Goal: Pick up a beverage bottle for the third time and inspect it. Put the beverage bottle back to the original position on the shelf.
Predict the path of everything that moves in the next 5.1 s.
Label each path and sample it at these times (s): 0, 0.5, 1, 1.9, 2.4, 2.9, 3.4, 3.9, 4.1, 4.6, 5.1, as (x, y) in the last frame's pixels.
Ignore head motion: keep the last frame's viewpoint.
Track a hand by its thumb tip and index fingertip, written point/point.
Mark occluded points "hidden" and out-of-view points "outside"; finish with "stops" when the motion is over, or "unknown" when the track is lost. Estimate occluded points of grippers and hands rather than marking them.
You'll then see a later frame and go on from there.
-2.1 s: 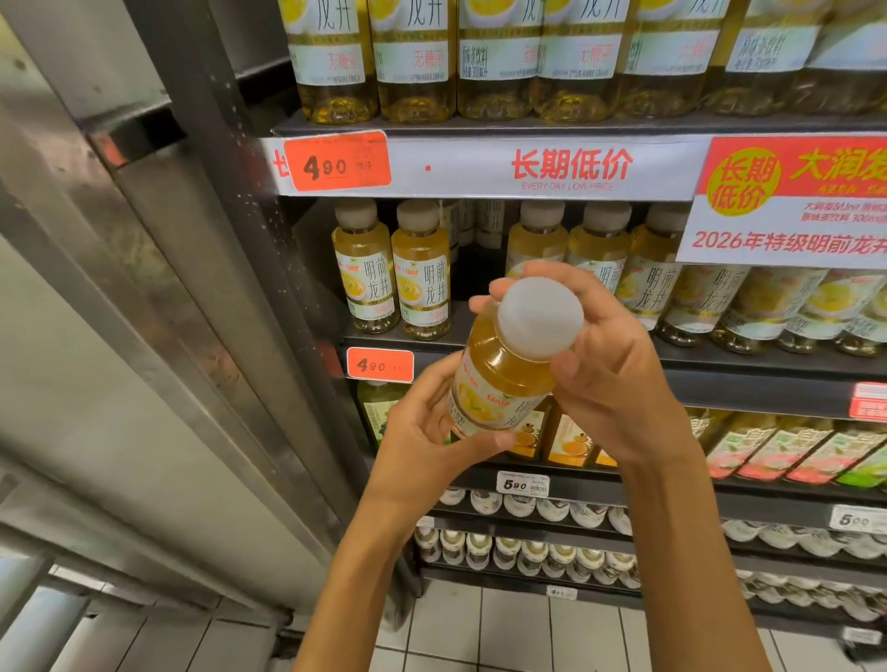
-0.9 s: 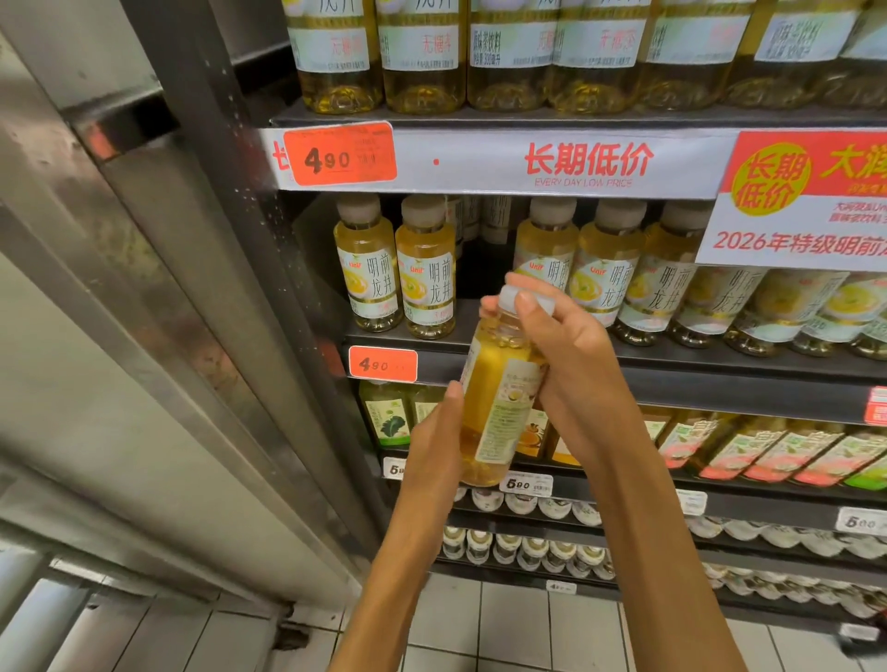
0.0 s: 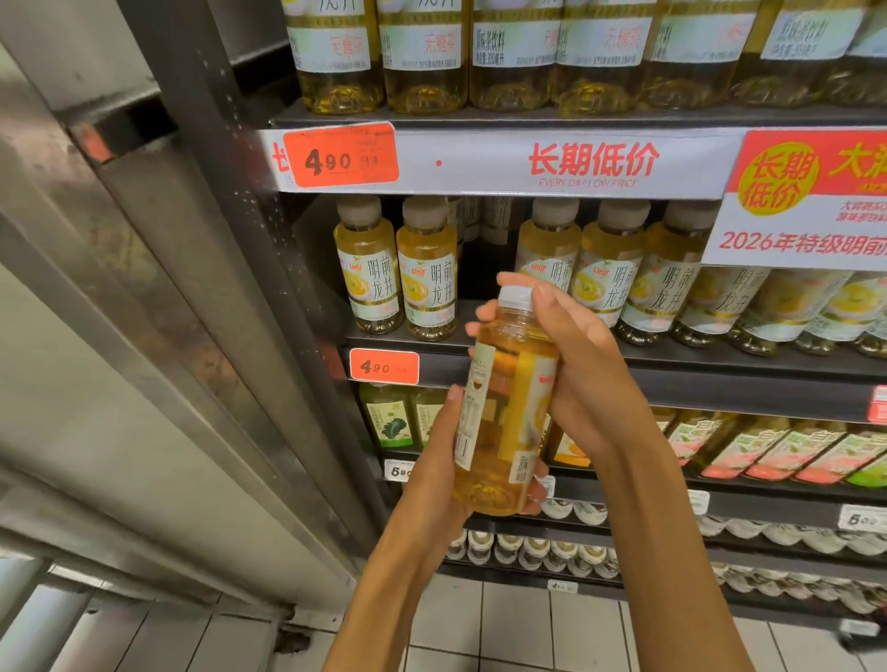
white-capped Longjing tea bottle: (504, 405) (509, 406) (524, 402) (522, 412) (518, 393) (508, 383) (522, 386) (496, 309) (488, 302) (488, 292) (485, 279)
left hand: (465, 387)/(535, 425) (464, 386)/(542, 411) (481, 398)/(550, 401) (514, 412)/(571, 442) (552, 461)/(542, 413) (517, 455)/(490, 371) (533, 462)/(508, 381) (506, 363)/(475, 315) (497, 347)/(463, 307) (495, 336)/(462, 313) (495, 336)/(461, 298)
right hand: (526, 285)/(493, 277) (530, 291)/(491, 278) (543, 280)/(503, 269) (518, 312)/(482, 337) (535, 300)/(511, 260) (550, 372)/(523, 280) (533, 312)/(511, 259) (497, 267)/(502, 220) (492, 263)/(496, 223) (489, 259)/(506, 227) (484, 262)/(511, 251)

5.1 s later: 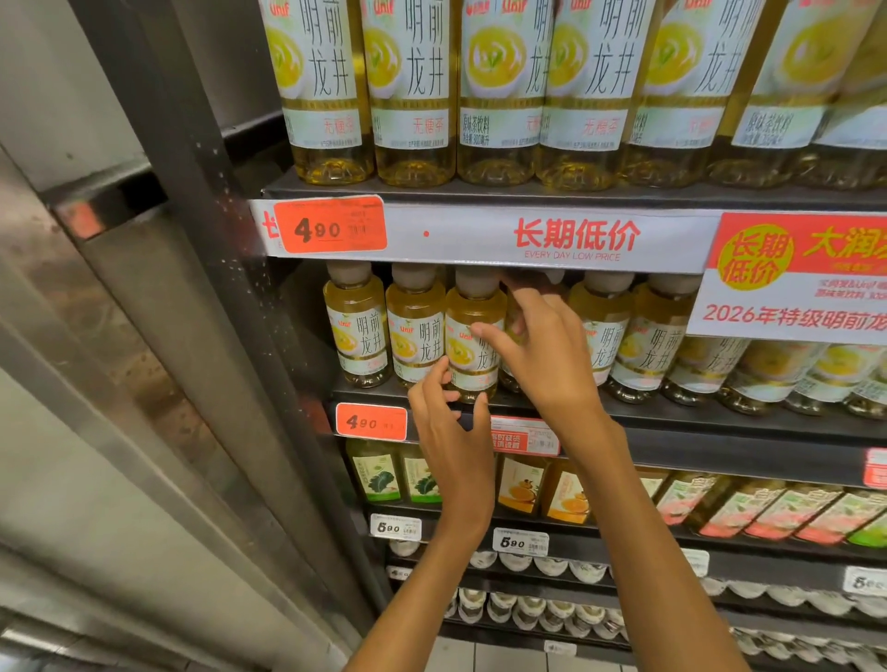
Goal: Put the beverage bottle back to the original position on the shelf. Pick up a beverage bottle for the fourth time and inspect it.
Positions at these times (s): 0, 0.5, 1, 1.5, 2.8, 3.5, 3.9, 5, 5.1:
white-capped Longjing tea bottle: (516, 327) (516, 327) (551, 347) (585, 411) (734, 550) (685, 513) (683, 503) (677, 523) (673, 522)
left hand: (484, 392)/(450, 354) (491, 396)/(473, 357) (521, 406)/(495, 358) (572, 430)/(547, 377) (605, 477)/(680, 501) (596, 454)/(681, 510) (587, 457)/(641, 470) (659, 554)/(651, 532) (648, 570)/(638, 530)
right hand: (473, 321)/(500, 309) (535, 299)/(550, 309) (522, 325)/(551, 290) (601, 319)/(598, 282) (709, 373)/(640, 366) (685, 359)/(613, 345) (662, 369)/(623, 343) (649, 380)/(599, 379) (662, 382)/(610, 365)

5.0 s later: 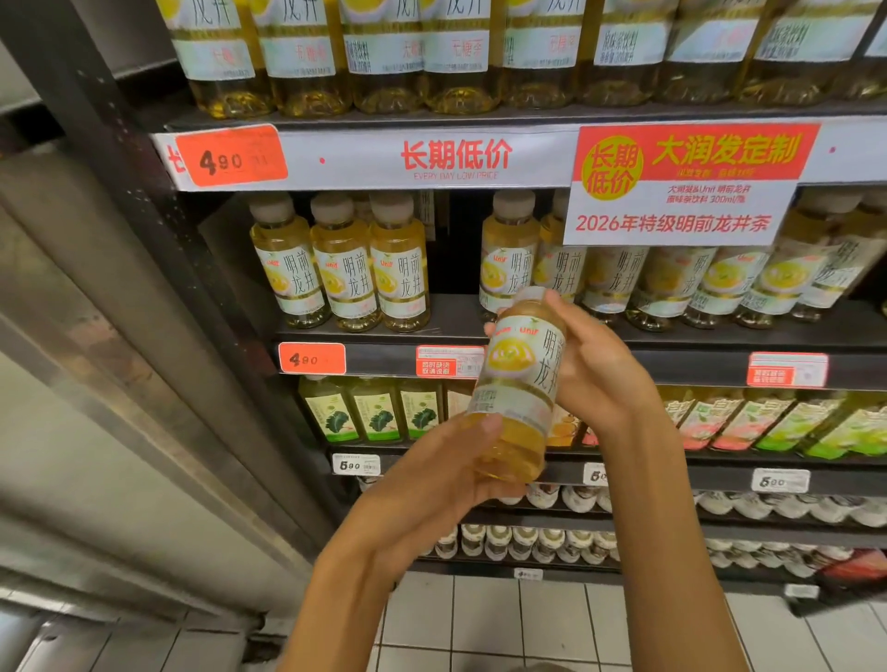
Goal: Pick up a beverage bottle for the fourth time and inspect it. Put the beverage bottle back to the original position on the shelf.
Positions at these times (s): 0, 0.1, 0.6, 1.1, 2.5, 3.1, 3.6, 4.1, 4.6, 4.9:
white-capped Longjing tea bottle: (518, 385) (514, 383) (502, 368) (483, 370) (476, 360) (480, 340) (461, 295) (454, 284) (453, 269) (452, 264)
left hand: (516, 419)/(533, 417) (514, 437)/(524, 417) (520, 451)/(508, 372) (509, 454)/(496, 367) (505, 410)/(489, 366) (507, 412)/(491, 352) (480, 358)/(441, 314) (474, 347)/(428, 315) (454, 332)/(432, 309) (459, 323)/(436, 295)
right hand: (537, 291)/(502, 297) (544, 289)/(509, 283) (531, 298)/(481, 267) (507, 335)/(471, 267) (482, 293)/(471, 257) (472, 275)/(462, 236) (445, 248)/(467, 216) (449, 248)/(459, 214) (447, 228)/(479, 230) (483, 223)/(508, 231)

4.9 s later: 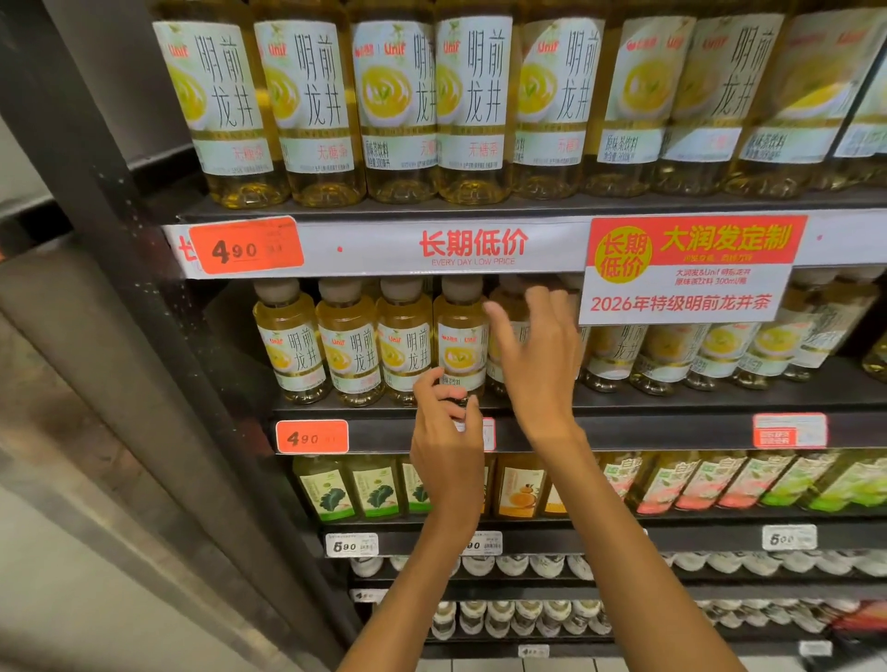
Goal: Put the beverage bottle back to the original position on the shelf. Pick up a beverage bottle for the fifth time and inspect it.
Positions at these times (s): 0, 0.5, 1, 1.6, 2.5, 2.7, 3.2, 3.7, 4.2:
white-capped Longjing tea bottle: (507, 326) (507, 326) (532, 366) (558, 480) (595, 567) (596, 580) (631, 584) (622, 578) (613, 541)
left hand: (469, 396)/(444, 368) (492, 399)/(484, 375) (513, 422)/(484, 370) (554, 518)/(534, 452) (497, 480)/(560, 495) (489, 476)/(574, 514) (513, 468)/(591, 504) (530, 487)/(584, 508) (569, 512)/(579, 511)
right hand: (494, 300)/(516, 305) (503, 309)/(522, 310) (516, 357)/(530, 307) (547, 357)/(534, 327) (596, 356)/(536, 356) (598, 357)/(533, 353) (629, 345)/(557, 342) (609, 363)/(542, 353) (588, 359)/(547, 376)

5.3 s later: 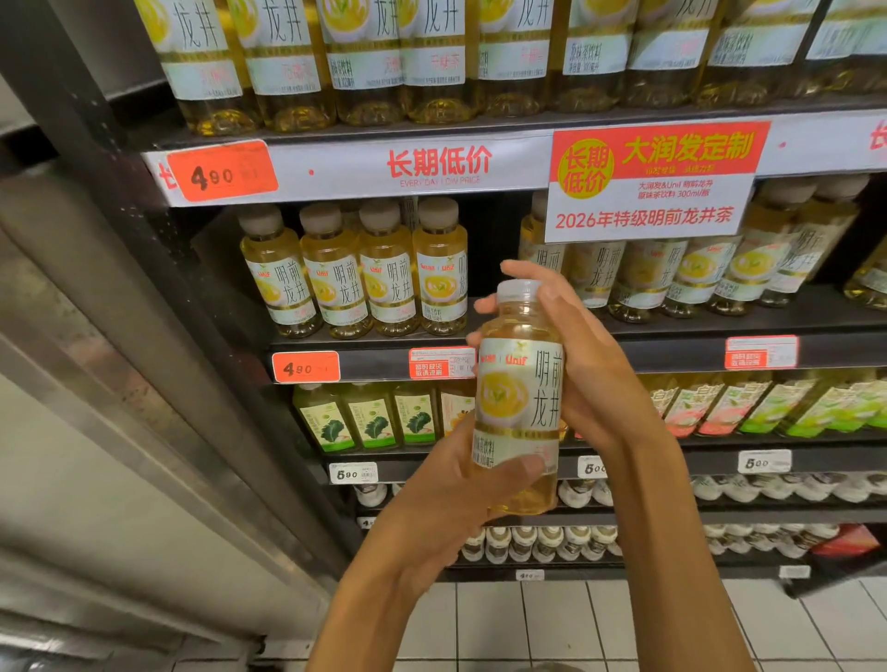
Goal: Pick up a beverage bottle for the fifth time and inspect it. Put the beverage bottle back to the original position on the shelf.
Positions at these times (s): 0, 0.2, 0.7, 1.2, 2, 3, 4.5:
white-capped Longjing tea bottle: (517, 399) (498, 378) (495, 380) (493, 376) (492, 382) (503, 361) (494, 278)
left hand: (548, 466)/(538, 411) (532, 464)/(519, 386) (509, 450)/(493, 362) (434, 376)/(498, 376) (453, 369)/(518, 387) (495, 375)/(504, 364) (498, 335)/(471, 309)
right hand: (536, 282)/(500, 262) (524, 287)/(488, 257) (533, 349)/(490, 275) (505, 292)/(475, 269) (528, 279)/(494, 265) (514, 282)/(502, 257) (493, 284)/(523, 231)

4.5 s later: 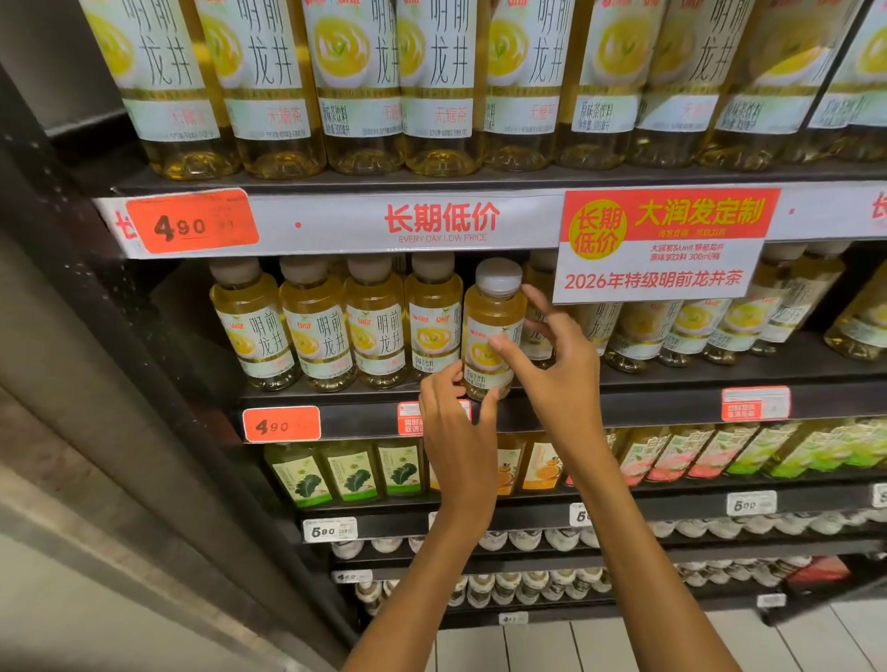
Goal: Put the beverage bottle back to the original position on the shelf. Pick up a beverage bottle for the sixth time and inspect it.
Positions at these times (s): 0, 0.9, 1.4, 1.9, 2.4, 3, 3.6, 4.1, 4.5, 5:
white-capped Longjing tea bottle: (541, 310) (541, 310) (541, 310) (557, 331) (585, 391) (590, 466) (659, 496) (770, 495) (761, 500) (724, 508)
left hand: (494, 389)/(466, 361) (514, 383)/(512, 356) (509, 384)/(516, 359) (515, 395)/(515, 364) (592, 443)/(543, 377) (595, 523)/(572, 474) (582, 448)/(648, 486) (642, 454)/(689, 457) (621, 450)/(664, 461) (625, 461)/(683, 502)
right hand: (492, 338)/(523, 284) (541, 324)/(561, 334) (525, 305)/(563, 294) (542, 319)/(583, 290) (575, 370)/(611, 321) (605, 377)/(581, 339) (676, 363)/(618, 347) (734, 363)/(675, 352) (713, 369)/(683, 355) (688, 368)/(639, 364)

